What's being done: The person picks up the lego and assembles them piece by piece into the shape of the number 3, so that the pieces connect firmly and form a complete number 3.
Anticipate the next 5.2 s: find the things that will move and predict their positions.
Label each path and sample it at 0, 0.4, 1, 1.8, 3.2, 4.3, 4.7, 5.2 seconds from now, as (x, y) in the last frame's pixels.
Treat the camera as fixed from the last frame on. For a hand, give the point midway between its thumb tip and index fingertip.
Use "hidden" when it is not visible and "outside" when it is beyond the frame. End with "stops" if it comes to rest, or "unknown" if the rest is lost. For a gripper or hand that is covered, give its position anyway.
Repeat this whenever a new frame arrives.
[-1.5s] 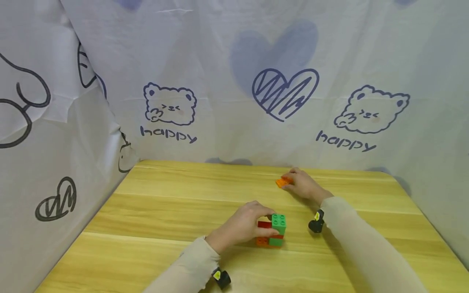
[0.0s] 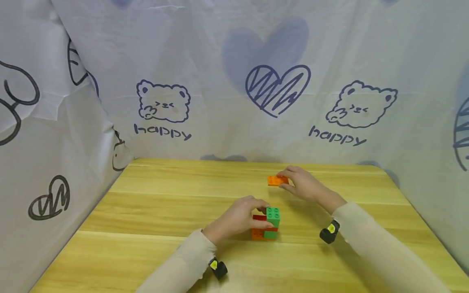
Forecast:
flat orange lego plate: (277, 180) (278, 183) (278, 190) (273, 205) (268, 211) stops
left hand: (268, 214) (268, 215) (269, 214) (268, 215) (268, 212) (265, 208) (265, 208) (258, 208)
right hand: (274, 180) (275, 182) (277, 190) (272, 203) (267, 210) (268, 210) (268, 208) (272, 209)

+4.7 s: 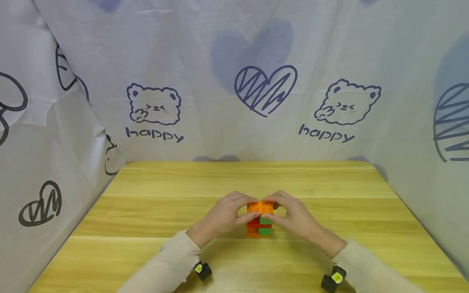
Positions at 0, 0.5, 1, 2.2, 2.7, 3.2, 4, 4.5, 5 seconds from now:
flat orange lego plate: (260, 208) (260, 208) (259, 209) (260, 209) (260, 205) (257, 194) (257, 189) (256, 190) (256, 193)
green, red and orange lego stack: (260, 225) (260, 225) (259, 226) (259, 226) (259, 224) (259, 217) stops
left hand: (256, 206) (249, 206) (247, 213) (248, 220) (248, 218) (248, 210) (248, 206) stops
right hand: (259, 206) (264, 206) (264, 212) (264, 216) (263, 213) (262, 203) (262, 200) (261, 201) (260, 203)

